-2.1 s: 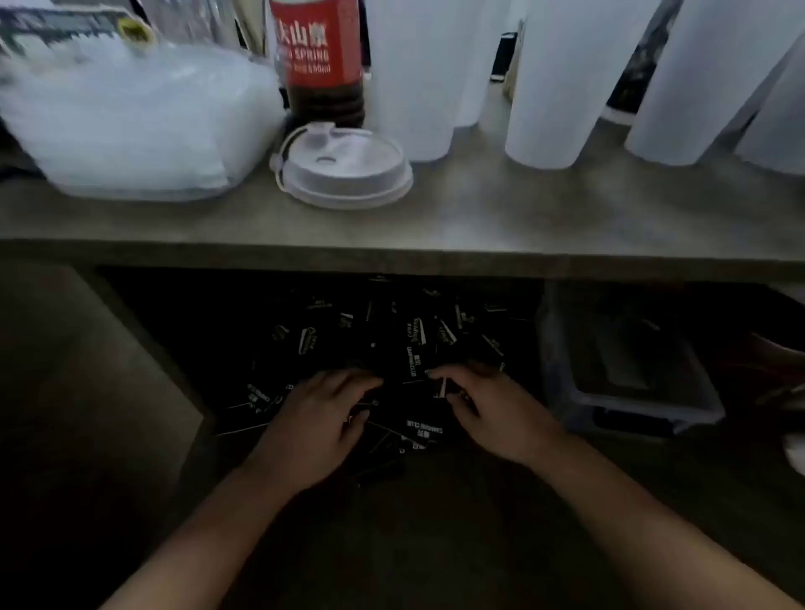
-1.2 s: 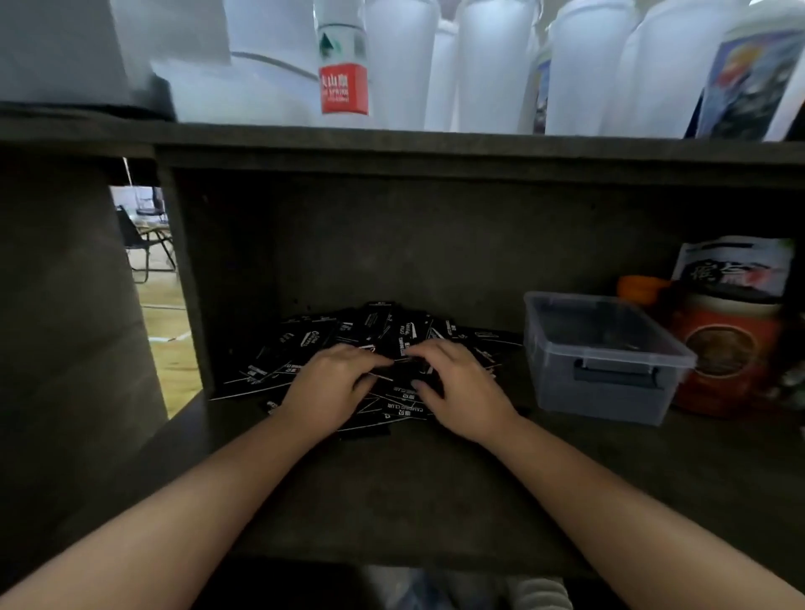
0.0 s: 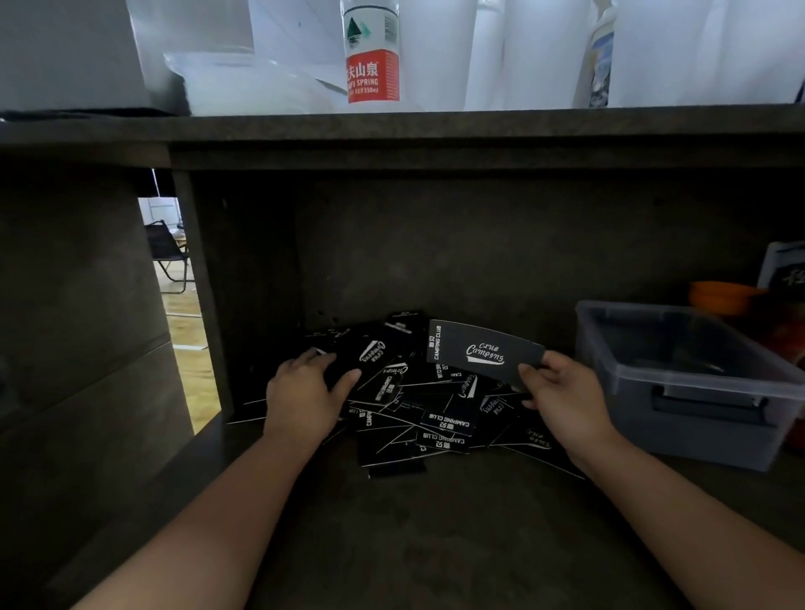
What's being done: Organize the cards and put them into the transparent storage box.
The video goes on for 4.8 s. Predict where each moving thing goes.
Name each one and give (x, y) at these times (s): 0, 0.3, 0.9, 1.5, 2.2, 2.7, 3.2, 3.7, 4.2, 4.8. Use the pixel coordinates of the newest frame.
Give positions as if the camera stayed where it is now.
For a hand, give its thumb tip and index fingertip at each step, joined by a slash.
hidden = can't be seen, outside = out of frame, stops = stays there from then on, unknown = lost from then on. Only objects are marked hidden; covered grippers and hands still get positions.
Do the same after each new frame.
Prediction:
stack of black cards: (485, 352) (493, 348) (443, 379) (490, 350) (475, 358) (457, 372) (437, 386) (447, 390) (473, 358) (481, 358)
black printed card: (358, 356) (387, 355) hidden hidden hidden hidden hidden hidden hidden hidden
black printed card: hidden hidden hidden hidden (415, 384) (389, 385) hidden hidden hidden hidden
left hand: (357, 368)/(330, 350) (367, 368)/(361, 364) (401, 379)/(384, 336) (401, 385)/(390, 347) (406, 392)/(408, 380) (401, 389)/(362, 347) (405, 392)/(404, 356) (424, 385)/(411, 341) (332, 369)/(299, 408) (319, 340)/(318, 347)
right hand: (522, 363)/(511, 359) (528, 360)/(516, 352) (480, 383)/(482, 351) (524, 360)/(522, 338) (511, 367)/(508, 344) (497, 375)/(485, 354) (466, 388)/(462, 369) (474, 382)/(464, 376) (505, 362)/(499, 352) (514, 368)/(503, 347)

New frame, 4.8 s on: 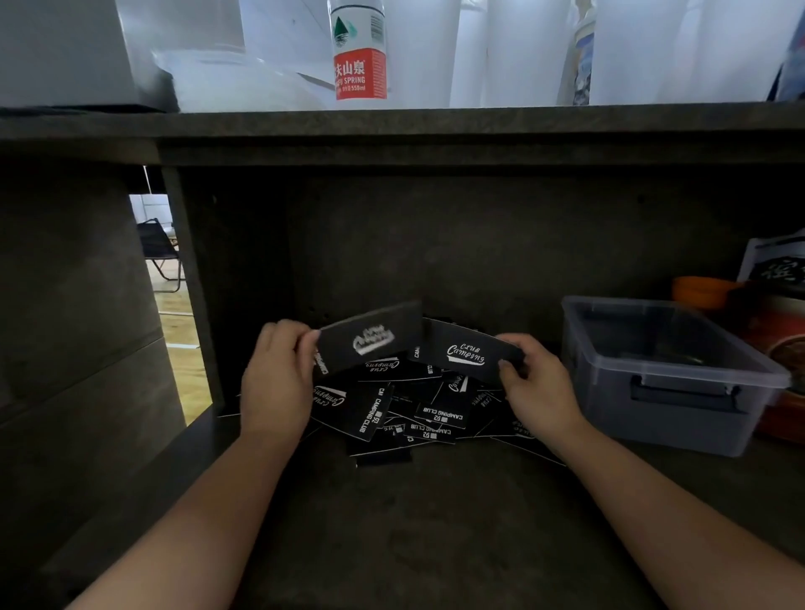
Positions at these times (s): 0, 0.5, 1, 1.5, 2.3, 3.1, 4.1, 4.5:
stack of black cards: (468, 351) (431, 374) (455, 359) (454, 358) (468, 349) (473, 343) (415, 367) (455, 348)
black printed card: (345, 405) (345, 405) (336, 412) (345, 367) hidden hidden hidden hidden
left hand: (308, 333)/(307, 340) (367, 358)/(348, 332) (347, 446)/(343, 385) (334, 363)/(323, 364) (350, 383)/(331, 345) (331, 375)/(321, 352) (359, 370)/(341, 343) (354, 368)/(326, 351)
right hand: (500, 361)/(489, 340) (470, 363)/(461, 357) (493, 352)/(480, 344) (493, 352)/(481, 344) (511, 346)/(498, 339) (515, 343)/(502, 335) (468, 363)/(461, 347) (490, 353)/(480, 336)

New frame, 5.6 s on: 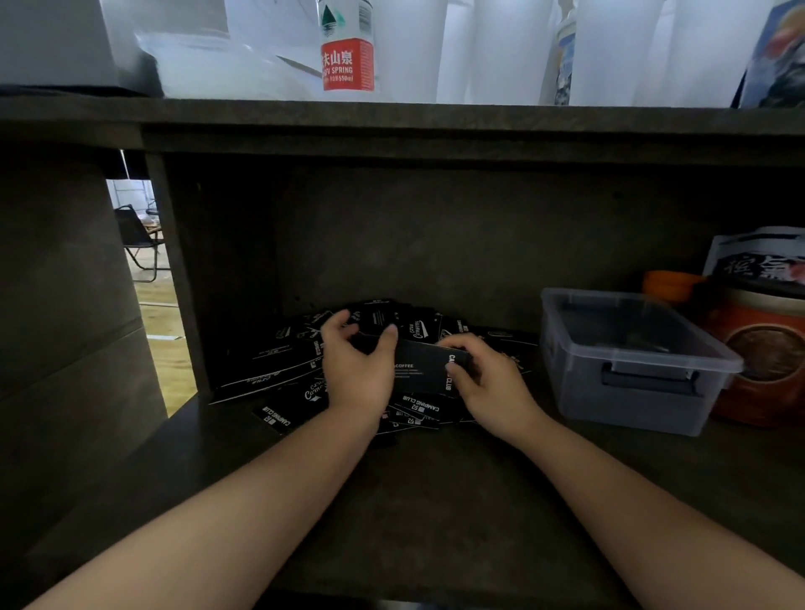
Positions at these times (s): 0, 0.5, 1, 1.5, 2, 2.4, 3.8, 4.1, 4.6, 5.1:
stack of black cards: (415, 366) (427, 361) (451, 340) (456, 336) (464, 330) (462, 334) (444, 345) (443, 345) (427, 354) (412, 355)
black printed card: hidden hidden (308, 358) (350, 324) (363, 313) (381, 342) hidden hidden hidden hidden
black printed card: hidden hidden hidden hidden hidden hidden (340, 375) (345, 351) hidden hidden
left hand: (392, 323)/(353, 308) (382, 302)/(387, 290) (305, 374)/(300, 348) (318, 326)/(315, 320) (306, 313)/(310, 295) (332, 342)/(343, 333) (331, 391)/(328, 375) (342, 361)/(334, 350) (388, 366)/(378, 355) (408, 363)/(370, 303)
right hand: (446, 365)/(435, 346) (463, 356)/(456, 354) (482, 346)/(477, 340) (488, 343)/(484, 335) (494, 340)/(487, 329) (491, 341)/(485, 331) (481, 352)/(470, 333) (478, 350)/(468, 331) (454, 362)/(451, 341) (434, 370)/(431, 345)

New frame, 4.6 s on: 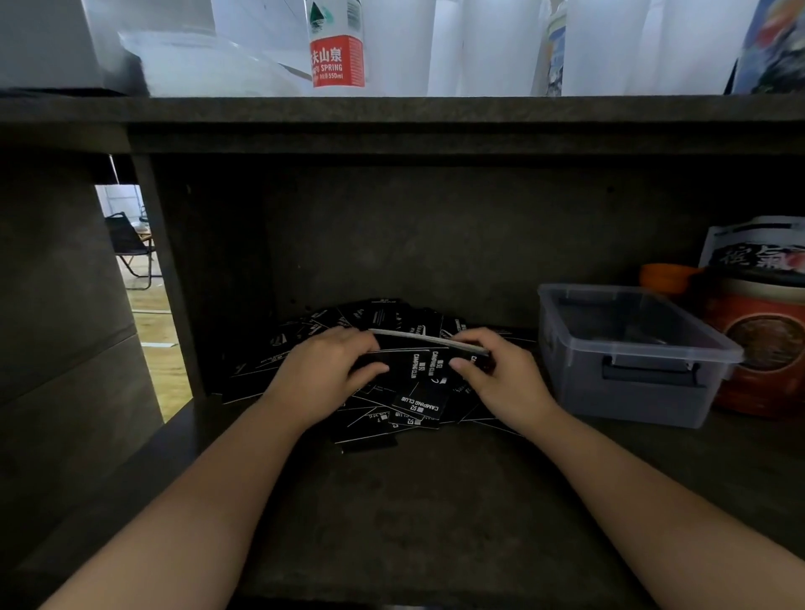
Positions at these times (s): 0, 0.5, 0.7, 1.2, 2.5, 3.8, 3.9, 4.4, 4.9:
stack of black cards: (425, 352) (410, 354) (418, 361) (447, 337) (429, 352) (470, 319) (470, 319) (472, 317) (459, 330)
black printed card: hidden hidden hidden hidden hidden (412, 359) (412, 360) (394, 332) (395, 340)
left hand: (386, 366)/(375, 354) (406, 363)/(366, 302) (393, 332)/(397, 317) (351, 333)/(339, 302) (383, 351)/(343, 285) (411, 398)/(411, 366) (412, 388)/(410, 370) (343, 346)/(371, 334) (351, 330)/(356, 301)
right hand: (453, 359)/(449, 338) (433, 368)/(429, 344) (443, 360)/(437, 339) (484, 341)/(473, 328) (469, 347)/(456, 341) (499, 331)/(494, 315) (499, 330)/(494, 314) (502, 331)/(495, 316) (486, 337)/(473, 329)

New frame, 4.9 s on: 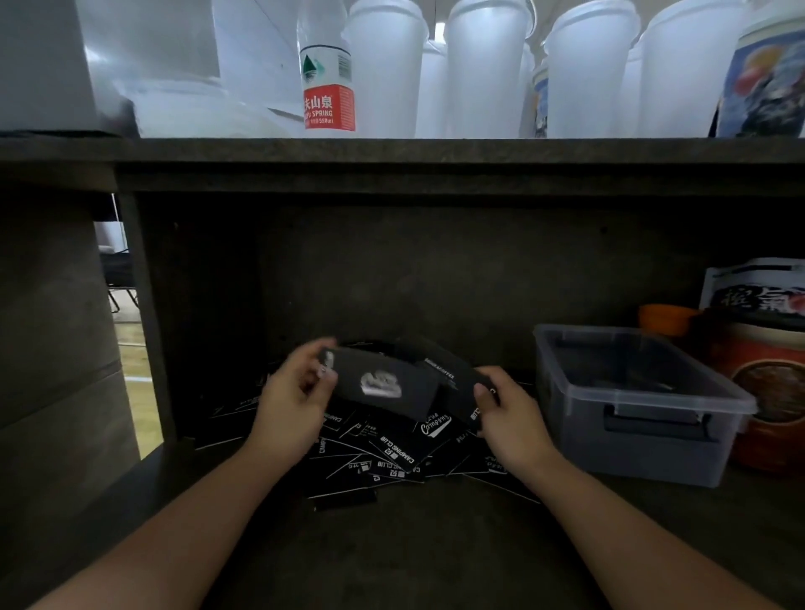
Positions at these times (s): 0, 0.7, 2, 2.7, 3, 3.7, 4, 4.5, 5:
stack of black cards: (448, 372) (399, 420) (254, 494) (254, 495) (254, 495) (257, 513) stops
black printed card: hidden hidden hidden hidden hidden hidden (368, 380) (316, 393) (312, 469)
left hand: (333, 371)/(339, 341) (359, 371)/(375, 374) (190, 412)/(194, 467) (190, 413)/(191, 469) (189, 413)/(188, 471) (196, 439)/(226, 416) (198, 443)/(231, 429) (194, 422)/(217, 401) (206, 416)/(231, 462)
right hand: (477, 380)/(462, 371) (407, 424)/(417, 406) (427, 417)/(398, 404) (398, 445)/(390, 419) (431, 379)/(428, 372) (355, 376)/(350, 377) (371, 392)/(366, 374) (348, 377)/(339, 372) (327, 512)/(330, 499)

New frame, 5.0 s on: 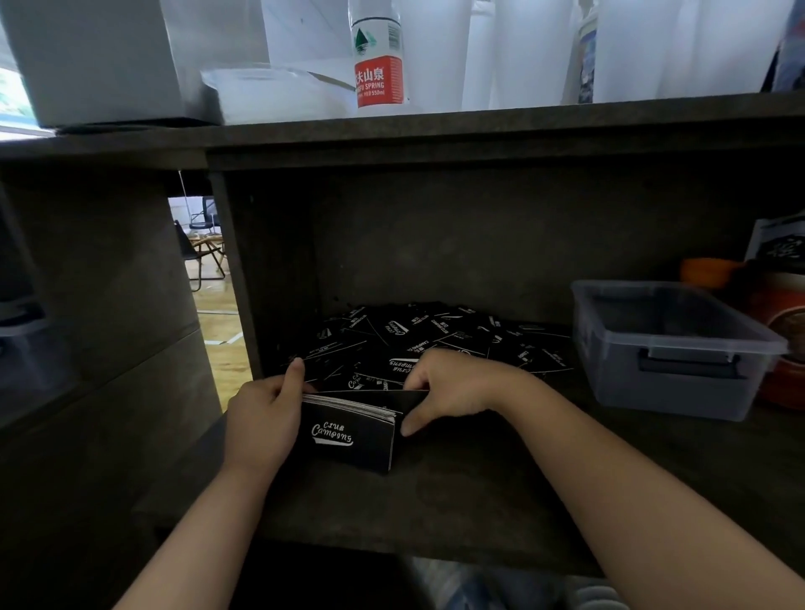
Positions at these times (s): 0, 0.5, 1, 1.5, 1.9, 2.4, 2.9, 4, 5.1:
stack of black cards: (342, 431) (342, 431) (341, 431) (340, 420) (403, 438) (500, 432) (497, 429) (571, 384) (559, 385)
black printed card: hidden hidden hidden hidden hidden hidden hidden (485, 407) (494, 445)
left hand: (297, 357)/(318, 394) (293, 369)/(291, 413) (287, 374)/(291, 409) (282, 348)/(291, 366) (337, 399)/(350, 377) (443, 356)/(428, 334) (454, 365)/(460, 351) (479, 412)/(458, 383) (495, 425)/(466, 380)
right hand: (399, 432)/(399, 423) (417, 399)/(418, 352) (421, 367)/(417, 358) (360, 424)/(356, 405) (399, 420)/(411, 393) (505, 435)/(513, 403) (503, 433)/(512, 395) (575, 394)/(619, 368) (560, 403)/(596, 371)

